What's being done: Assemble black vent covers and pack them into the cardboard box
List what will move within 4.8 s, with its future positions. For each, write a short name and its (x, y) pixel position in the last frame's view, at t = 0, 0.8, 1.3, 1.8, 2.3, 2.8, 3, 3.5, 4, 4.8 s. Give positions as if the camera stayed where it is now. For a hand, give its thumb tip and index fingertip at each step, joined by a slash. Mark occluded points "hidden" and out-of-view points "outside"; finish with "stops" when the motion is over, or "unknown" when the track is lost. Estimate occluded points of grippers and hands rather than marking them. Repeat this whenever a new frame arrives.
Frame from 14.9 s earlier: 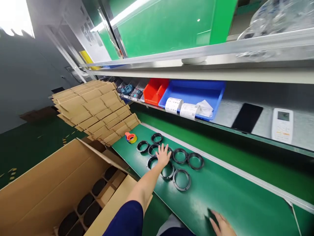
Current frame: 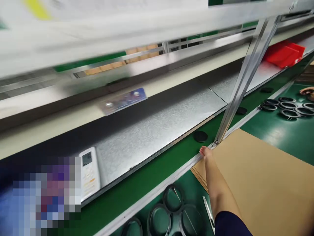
round black vent cover: (200, 136) (176, 150) outside hidden hidden hidden hidden hidden hidden hidden
right hand: (202, 144)/(201, 146) (175, 152)/(176, 156) outside unknown

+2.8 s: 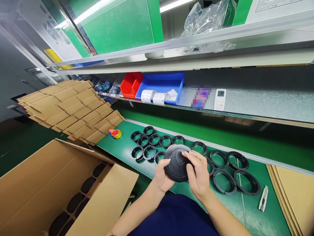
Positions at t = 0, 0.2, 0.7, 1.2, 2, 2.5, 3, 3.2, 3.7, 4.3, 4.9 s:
round black vent cover: (179, 163) (181, 163) (183, 159) (185, 155) (183, 153) (175, 158) (182, 157) (190, 157) (185, 158) (186, 158) (177, 155)
left hand: (170, 160)/(176, 146) (173, 160)/(177, 147) (175, 156)/(178, 145) (176, 149)/(179, 142) (174, 152)/(176, 141) (162, 152)/(169, 150) (178, 150)/(183, 145) (175, 151)/(184, 147) (172, 151)/(183, 149) (170, 149)/(183, 149) (166, 150)/(176, 148)
right hand: (191, 167)/(187, 155) (191, 165)/(188, 153) (188, 161)/(185, 154) (189, 157)/(188, 148) (196, 157)/(190, 149) (183, 160)/(180, 151) (186, 160)/(185, 151) (197, 157)/(191, 149) (193, 156)/(184, 153) (194, 155)/(184, 153) (180, 168)/(179, 154)

